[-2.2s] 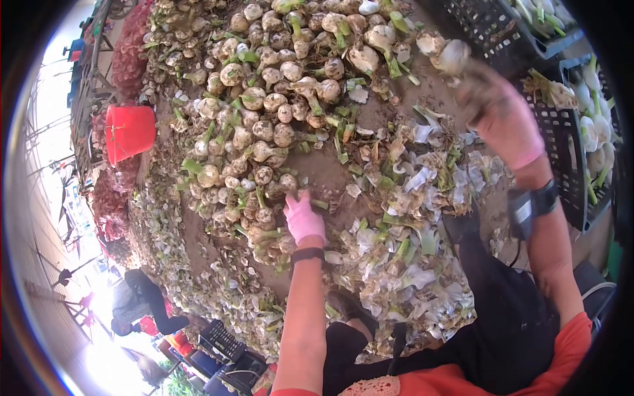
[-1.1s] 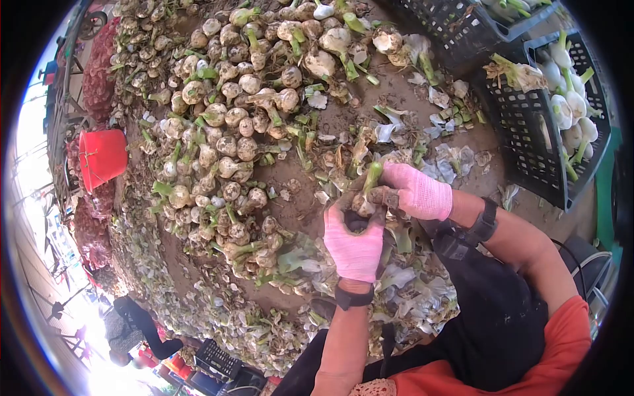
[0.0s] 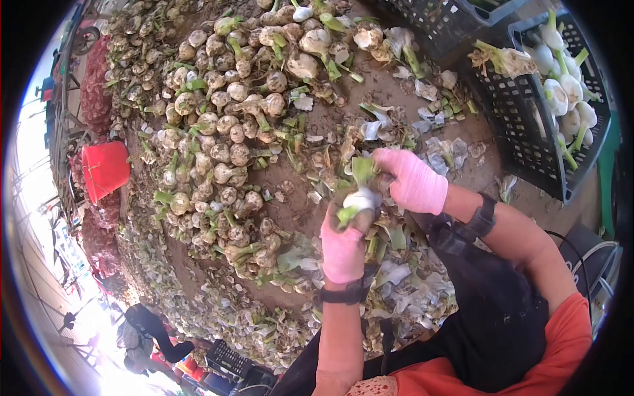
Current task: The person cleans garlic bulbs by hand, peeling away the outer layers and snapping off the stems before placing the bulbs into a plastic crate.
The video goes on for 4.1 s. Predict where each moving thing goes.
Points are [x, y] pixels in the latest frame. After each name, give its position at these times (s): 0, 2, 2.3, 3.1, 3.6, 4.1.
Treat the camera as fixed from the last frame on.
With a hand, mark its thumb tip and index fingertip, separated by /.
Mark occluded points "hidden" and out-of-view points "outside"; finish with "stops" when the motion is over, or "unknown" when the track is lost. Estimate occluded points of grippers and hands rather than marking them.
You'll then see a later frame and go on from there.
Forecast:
garlic bulb: [253, 200] [240, 231] [278, 213] [351, 200] [342, 210] [348, 211]
left hand: [367, 211]/[352, 191] [249, 237]/[225, 232] [289, 213]/[269, 208] [367, 207]/[338, 192] [324, 208]/[337, 191] [345, 220]/[336, 195]
right hand: [376, 182]/[362, 174] [408, 76]/[384, 66] [350, 184]/[335, 168] [349, 192]/[332, 173] [371, 185]/[351, 177] [376, 185]/[352, 162]

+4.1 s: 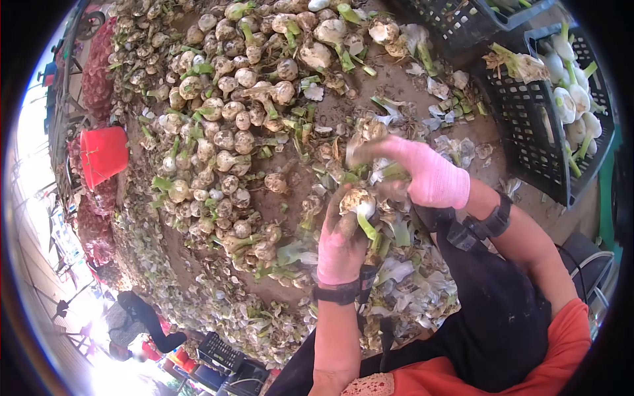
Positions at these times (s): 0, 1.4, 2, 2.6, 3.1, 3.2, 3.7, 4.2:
garlic bulb: [311, 206] [312, 206] [351, 196] [361, 202] [358, 196] [360, 197] [344, 200] [353, 197]
left hand: [356, 213]/[346, 187] [310, 221]/[297, 206] [362, 217]/[333, 185] [379, 207]/[351, 190] [379, 207]/[347, 187] [380, 206]/[348, 186] [339, 204]/[343, 187] [345, 206]/[359, 191]
right hand: [389, 178]/[367, 154] [462, 22]/[419, 4] [359, 210]/[347, 184] [355, 194]/[350, 184] [371, 184]/[361, 177] [373, 180]/[364, 174] [392, 177]/[367, 165] [371, 193]/[361, 174]

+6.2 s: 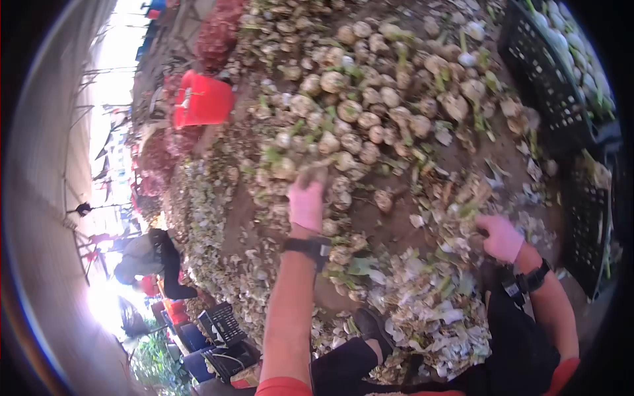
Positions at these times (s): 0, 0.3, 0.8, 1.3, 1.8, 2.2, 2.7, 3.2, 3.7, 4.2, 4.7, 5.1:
garlic bulb: [383, 201] [388, 197] [451, 211] [470, 225] [465, 229] [461, 231] [459, 237] [469, 249] [456, 243] [455, 240] [463, 252] [476, 223]
left hand: [324, 174]/[321, 166] [395, 205]/[380, 188] [453, 225]/[438, 204] [472, 237]/[460, 211] [474, 241]/[456, 215] [455, 227]/[464, 218] [464, 244]/[457, 221] [467, 269]/[460, 228] [454, 254]/[455, 229] [445, 244]/[454, 228] [464, 258]/[456, 233] [435, 246]/[423, 235]
right hand: [484, 239]/[478, 235] [478, 242]/[471, 235] [468, 219]/[465, 202] [475, 209]/[467, 199] [480, 221]/[468, 206] [484, 222]/[475, 210] [483, 230]/[477, 216] [491, 212]/[485, 200] [477, 235]/[470, 223] [475, 233]/[467, 219] [488, 227]/[479, 217] [476, 236]/[473, 206]

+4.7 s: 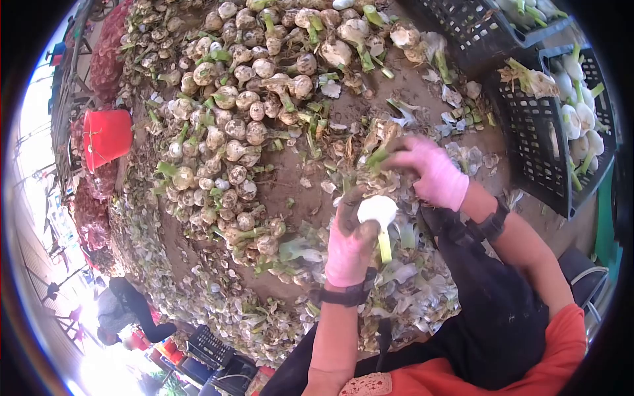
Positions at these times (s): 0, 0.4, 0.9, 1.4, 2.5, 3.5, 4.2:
garlic bulb: [377, 211] [382, 174] hidden hidden hidden hidden hidden
garlic bulb: [276, 228] [276, 228] [275, 231] [365, 202] [374, 204] [374, 208] [385, 206]
left hand: [375, 221]/[365, 190] [348, 211]/[332, 202] [287, 238]/[262, 228] [384, 210]/[347, 182] [378, 214]/[365, 187] [374, 221]/[360, 190] [392, 229]/[371, 190]
right hand: [406, 172]/[390, 164] [387, 189]/[373, 156] [401, 152]/[382, 137] [359, 206]/[354, 177] [387, 188]/[378, 179] [392, 184]/[379, 173] [404, 183]/[385, 159]

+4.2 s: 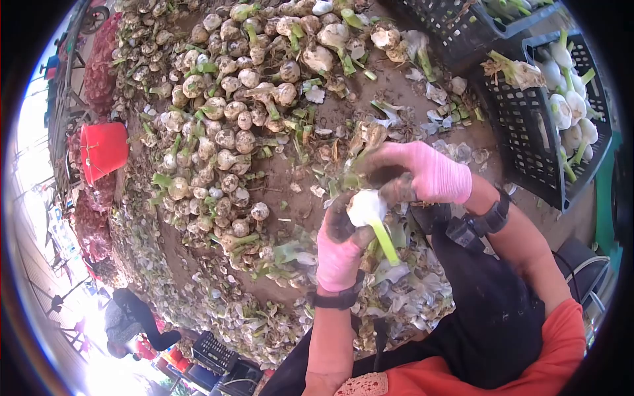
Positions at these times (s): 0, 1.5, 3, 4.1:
garlic bulb: [260, 211] [260, 211] [353, 192] [343, 198]
left hand: [373, 231]/[354, 193] [379, 220]/[353, 196] [375, 198]/[339, 186] [339, 202]/[344, 188]
right hand: [383, 185]/[363, 163] [374, 216]/[355, 183] [353, 175]/[344, 161] [372, 186]/[356, 171]

